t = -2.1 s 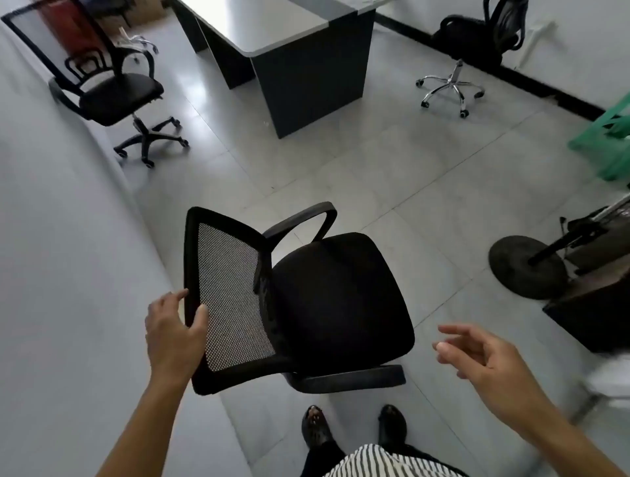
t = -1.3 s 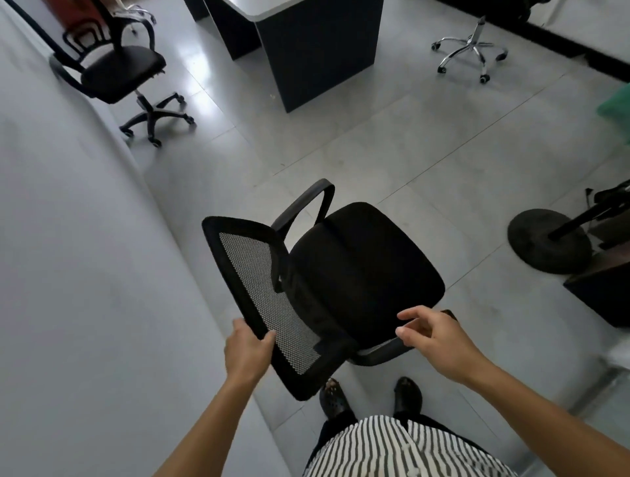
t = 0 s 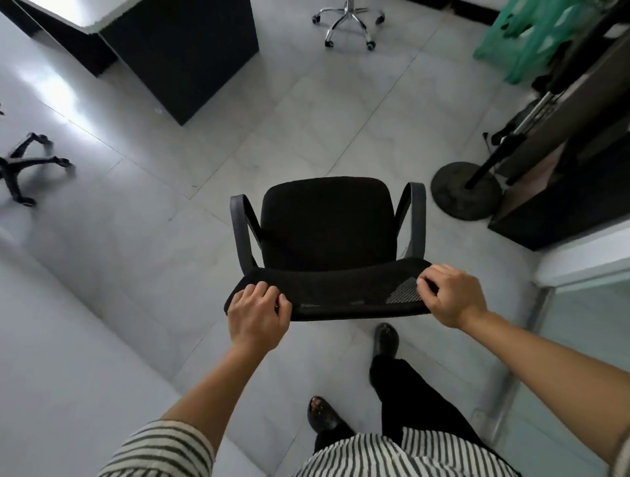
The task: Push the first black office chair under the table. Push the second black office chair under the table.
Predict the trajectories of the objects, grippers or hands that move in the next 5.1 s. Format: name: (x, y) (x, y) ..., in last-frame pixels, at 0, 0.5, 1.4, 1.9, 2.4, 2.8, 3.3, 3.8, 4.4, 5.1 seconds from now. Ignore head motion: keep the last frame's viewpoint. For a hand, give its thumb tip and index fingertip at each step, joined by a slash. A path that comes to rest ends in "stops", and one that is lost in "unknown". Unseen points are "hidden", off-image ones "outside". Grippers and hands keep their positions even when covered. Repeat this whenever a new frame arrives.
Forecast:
black mesh office chair: (328, 251) (305, 196) (246, 102) (234, 61) (230, 40) (233, 36) (240, 36) (247, 32) (246, 25) (259, 6)
left hand: (280, 296)/(274, 310) (278, 195)/(275, 209) (180, 49)/(179, 64) outside/(168, 8) outside outside outside outside outside outside
right hand: (420, 279)/(422, 287) (388, 153)/(393, 166) (270, 31)/(276, 44) outside outside outside outside outside outside outside

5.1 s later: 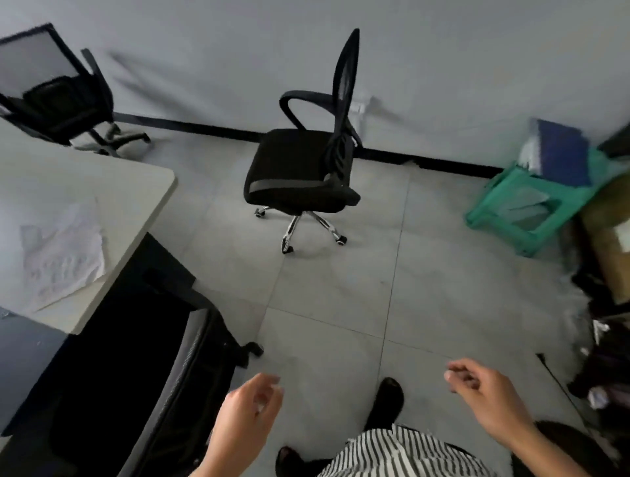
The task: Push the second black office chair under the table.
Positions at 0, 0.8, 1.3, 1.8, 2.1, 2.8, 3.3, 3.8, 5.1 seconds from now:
black mesh office chair with chrome base: (307, 162) (307, 162) (307, 162) (303, 167) (297, 173) (247, 163) (212, 161) (187, 176) (108, 187)
left hand: (284, 392)/(286, 388) (328, 117)/(335, 114) (342, 87)/(343, 88) (346, 102)/(354, 111) (320, 105)/(333, 118) (254, 93)/(268, 95) (212, 80)/(223, 88) (169, 74)/(182, 100) (69, 89)/(81, 109)
right hand: (445, 380)/(445, 378) (481, 148)/(480, 141) (446, 74)/(444, 71) (351, 24)/(344, 30) (331, 41)/(338, 49) (249, 31)/(258, 39) (194, 28)/(205, 37) (144, 37)/(156, 44) (8, 67)/(25, 71)

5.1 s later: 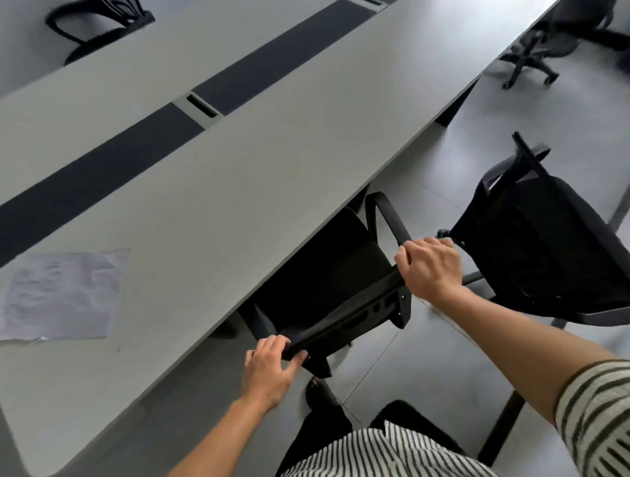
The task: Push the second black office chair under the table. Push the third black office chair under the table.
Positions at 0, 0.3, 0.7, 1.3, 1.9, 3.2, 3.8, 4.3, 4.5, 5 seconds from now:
black mesh office chair with chrome base: (333, 290) (342, 256) (332, 253) (313, 265) (297, 257) stops
black mesh office chair: (541, 246) (541, 246) (541, 246) (541, 246) (541, 246) (539, 247) (558, 205) (569, 159) (557, 140) (522, 93)
left hand: (306, 349)/(291, 347) (313, 311)/(306, 310) (295, 309)/(287, 306) (263, 307)/(259, 303) (346, 296)/(350, 289) (552, 157)/(537, 160) (584, 154)/(568, 167) (619, 122)/(608, 137) (606, 106)/(598, 118) (527, 61)/(522, 70)
right hand: (404, 249)/(412, 267) (394, 196)/(405, 213) (358, 192)/(368, 203) (340, 206)/(355, 216) (481, 267)/(477, 267) (612, 236)/(592, 250) outside outside outside (620, 62)/(611, 78)

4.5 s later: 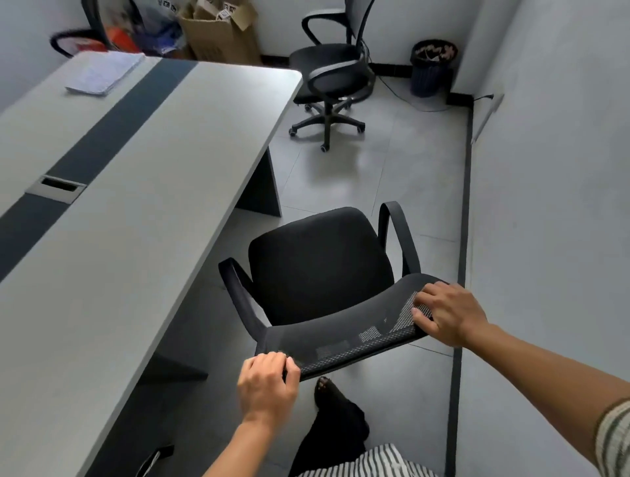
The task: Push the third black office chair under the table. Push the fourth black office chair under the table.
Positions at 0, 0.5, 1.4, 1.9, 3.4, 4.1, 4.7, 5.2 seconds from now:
black mesh office chair: (330, 290) (275, 243) (257, 255) (253, 253) (281, 199) stops
black mesh office chair: (333, 67) (333, 67) (333, 67) (333, 67) (333, 67) (333, 67) (345, 25) (345, 28)
left hand: (288, 360)/(285, 381) (203, 284)/(205, 293) (227, 258)/(238, 278) (210, 256)/(218, 271) (361, 67)/(363, 67) outside outside outside
right hand: (411, 309)/(418, 306) (313, 243)/(323, 247) (271, 169)/(284, 176) (260, 169)/(274, 175) (443, 64)/(441, 63) outside outside outside

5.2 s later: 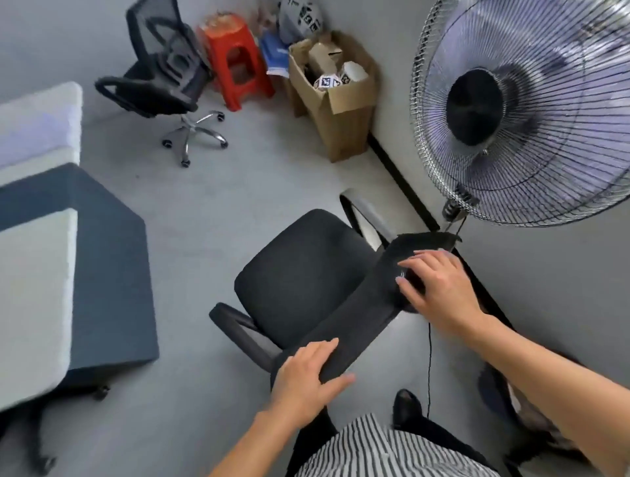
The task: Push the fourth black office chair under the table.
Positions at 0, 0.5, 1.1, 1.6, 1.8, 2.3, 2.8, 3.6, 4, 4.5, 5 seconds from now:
black mesh office chair: (325, 290) (317, 278) (252, 246) (213, 223) (195, 215) (169, 205) (160, 204) (154, 218) (155, 217) (130, 150) (130, 150)
left hand: (353, 371)/(337, 332) (306, 340)/(297, 367) (179, 272)/(181, 292) (126, 227)/(133, 249) (106, 211)/(114, 233) (79, 199)/(90, 218) (81, 192)/(95, 209) (117, 164)/(133, 172) (124, 157)/(136, 164) (125, 87)/(126, 92) (166, 22)/(167, 20)
right hand: (402, 277)/(405, 269) (374, 251)/(387, 263) (260, 208)/(276, 220) (198, 169)/(215, 179) (173, 152)/(192, 163) (136, 137)/(155, 145) (132, 135)/(149, 140) (111, 109)/(125, 113) (112, 102)/(126, 110) (188, 60)/(186, 61) (233, 6)/outside

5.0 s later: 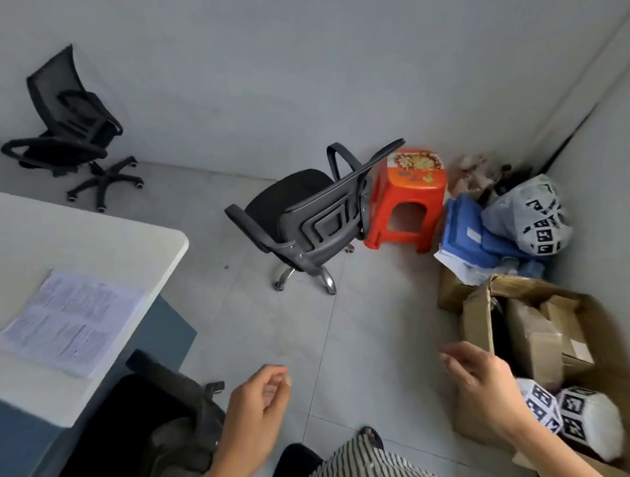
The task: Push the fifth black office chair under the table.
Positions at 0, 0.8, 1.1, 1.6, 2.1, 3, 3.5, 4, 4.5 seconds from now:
black mesh office chair with chrome base: (310, 211) (309, 208) (307, 215) (305, 210) (276, 195) (210, 194) (165, 206) (131, 222) (112, 235)
left hand: (289, 383)/(294, 379) (312, 172)/(311, 172) (307, 183)/(302, 199) (317, 173)/(321, 184) (262, 154)/(268, 160) (213, 139)/(220, 141) (166, 133)/(176, 139) (122, 151)/(133, 153) (84, 154)/(96, 157)
right hand: (442, 363)/(439, 361) (407, 157)/(405, 157) (373, 145)/(373, 151) (363, 124)/(368, 134) (316, 112)/(322, 123) (227, 93)/(235, 100) (167, 101)/(176, 106) (111, 118)/(122, 122) (50, 136)/(62, 138)

